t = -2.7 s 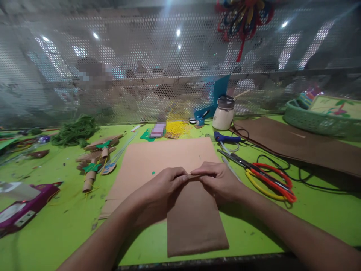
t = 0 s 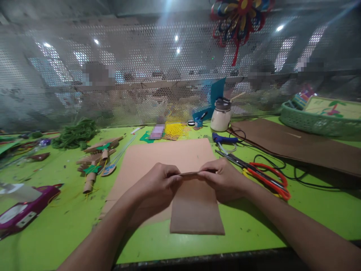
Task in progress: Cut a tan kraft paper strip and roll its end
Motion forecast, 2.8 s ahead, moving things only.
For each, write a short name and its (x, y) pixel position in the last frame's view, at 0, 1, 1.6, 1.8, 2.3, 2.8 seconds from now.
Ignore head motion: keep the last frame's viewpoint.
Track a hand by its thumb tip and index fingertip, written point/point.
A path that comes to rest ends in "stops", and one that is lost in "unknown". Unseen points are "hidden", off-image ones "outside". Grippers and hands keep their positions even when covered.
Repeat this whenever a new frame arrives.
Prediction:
brown kraft paper strip: (195, 205) (197, 207) (191, 211) (193, 206) (189, 220) (181, 217)
right hand: (201, 174)/(201, 181) (202, 172)/(208, 177) (199, 175)/(200, 180) (201, 173)/(201, 178) (205, 180)/(192, 162) (199, 183)/(201, 191)

